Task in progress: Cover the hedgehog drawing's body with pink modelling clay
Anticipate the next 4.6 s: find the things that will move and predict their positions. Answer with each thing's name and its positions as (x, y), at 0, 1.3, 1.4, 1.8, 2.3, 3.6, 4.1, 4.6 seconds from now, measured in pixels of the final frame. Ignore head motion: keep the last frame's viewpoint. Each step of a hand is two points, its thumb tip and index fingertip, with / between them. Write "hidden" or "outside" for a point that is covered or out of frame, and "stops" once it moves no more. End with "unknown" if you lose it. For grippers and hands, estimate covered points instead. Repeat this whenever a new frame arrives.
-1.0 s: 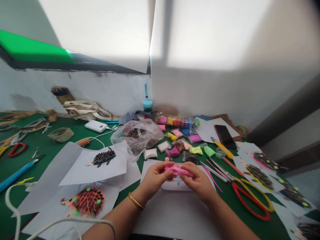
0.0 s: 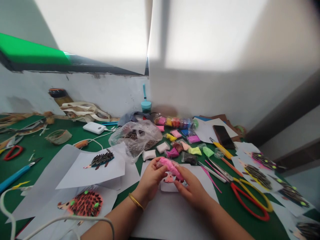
pink modelling clay: (171, 167) (174, 167) (174, 167) (172, 167) (167, 169) (171, 188) stops
clear plastic clay wrapper: (171, 167) (174, 166) (174, 166) (172, 166) (168, 169) (171, 188) stops
left hand: (168, 166)/(164, 159) (165, 163)/(163, 163) (165, 164)/(163, 164) (161, 160)/(159, 162) (160, 160)/(160, 157) (176, 174)/(173, 176) (175, 174)/(172, 176) (172, 170)/(169, 174)
right hand: (176, 180)/(171, 165) (183, 174)/(177, 167) (183, 174)/(177, 168) (181, 175)/(175, 168) (181, 179)/(175, 177) (176, 175)/(178, 179) (175, 177)/(177, 182) (174, 179)/(179, 186)

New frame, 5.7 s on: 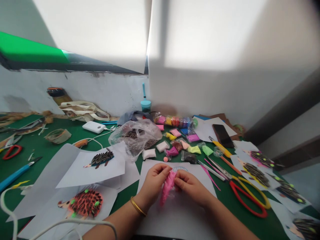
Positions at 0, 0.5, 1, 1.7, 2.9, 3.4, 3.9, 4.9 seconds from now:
pink modelling clay: (167, 187) (171, 187) (169, 186) (169, 187) (177, 193) (175, 189) stops
clear plastic clay wrapper: (169, 187) (172, 187) (170, 186) (170, 186) (176, 190) (174, 187) (174, 185) (176, 187)
right hand: (173, 178)/(177, 187) (176, 175)/(178, 180) (180, 170)/(178, 178) (173, 179)/(176, 182) (176, 176)/(178, 182) stops

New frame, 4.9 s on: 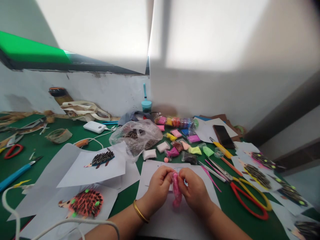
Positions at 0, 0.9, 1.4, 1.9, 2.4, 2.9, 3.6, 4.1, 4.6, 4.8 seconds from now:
pink modelling clay: (177, 189) (174, 187) (174, 176) (175, 177) (173, 176) (173, 171) (174, 168) stops
clear plastic clay wrapper: (177, 188) (173, 185) (173, 175) (173, 175) (172, 174) (173, 170) (174, 168) (175, 169) stops
left hand: (173, 173)/(176, 176) (168, 169)/(171, 167) (169, 171)/(173, 171) (163, 165)/(167, 162) (166, 165)/(166, 168) (161, 160)/(161, 164) (161, 160)/(161, 165) (173, 172)/(168, 163) (170, 168)/(166, 166) (166, 164)/(164, 166)
right hand: (179, 177)/(180, 183) (180, 178)/(180, 183) (173, 180)/(172, 176) (173, 183)/(172, 174) (173, 182)/(174, 169) (179, 176)/(183, 173) (180, 175)/(176, 168) (178, 176)/(175, 170) (179, 172)/(175, 168) (179, 172)/(174, 169)

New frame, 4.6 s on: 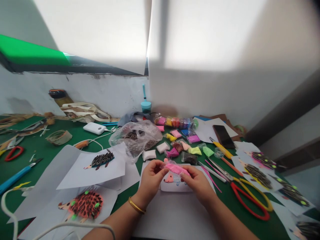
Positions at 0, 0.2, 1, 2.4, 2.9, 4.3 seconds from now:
left hand: (170, 169)/(165, 167) (165, 165)/(164, 167) (174, 174)/(168, 166) (168, 168)/(173, 162) (164, 165)/(169, 158) (161, 163)/(168, 158)
right hand: (179, 172)/(175, 168) (179, 173)/(174, 170) (176, 177)/(174, 176) (176, 174)/(174, 168) (178, 174)/(176, 167) (182, 171)/(180, 167)

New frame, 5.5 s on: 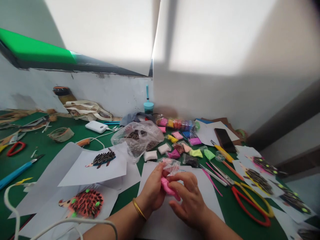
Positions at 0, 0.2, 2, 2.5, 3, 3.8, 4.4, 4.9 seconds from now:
pink modelling clay: (170, 189) (169, 195) (170, 185) (174, 181) (176, 177) (168, 174) (166, 175) (165, 170)
clear plastic clay wrapper: (171, 166) (180, 176) hidden (191, 181) (189, 172) (186, 161) (181, 177) (179, 173)
left hand: (164, 162)/(173, 165) (169, 166)/(175, 172) (169, 167)/(181, 164) (164, 162)/(172, 156) (173, 165)/(182, 168) (180, 178)/(175, 171) (176, 178)/(173, 178) (177, 176)/(172, 164)
right hand: (171, 199)/(170, 187) (178, 192)/(182, 173) (168, 192)/(160, 172) (159, 230)/(150, 189) (167, 184)/(170, 158) (192, 165)/(191, 156) (177, 191)/(178, 160) (183, 173)/(180, 167)

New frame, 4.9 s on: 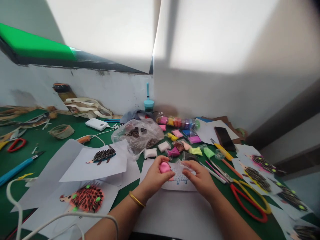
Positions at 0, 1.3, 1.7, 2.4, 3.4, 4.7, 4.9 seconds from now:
pink modelling clay: (165, 167) (171, 182) (184, 183) (168, 166) (168, 169) stops
clear plastic clay wrapper: (178, 170) hidden (184, 157) (204, 154) (204, 160) stops
left hand: (176, 173)/(171, 162) (161, 169)/(173, 156) (189, 192)/(187, 171) (168, 160)/(171, 156) (176, 165)/(175, 166) (178, 170)/(177, 171) (178, 170)/(174, 170)
right hand: (182, 170)/(179, 165) (165, 181)/(165, 154) (196, 150)/(190, 139) (206, 158)/(207, 158) (174, 172)/(172, 161) (175, 175)/(171, 167) (176, 172)/(174, 172)

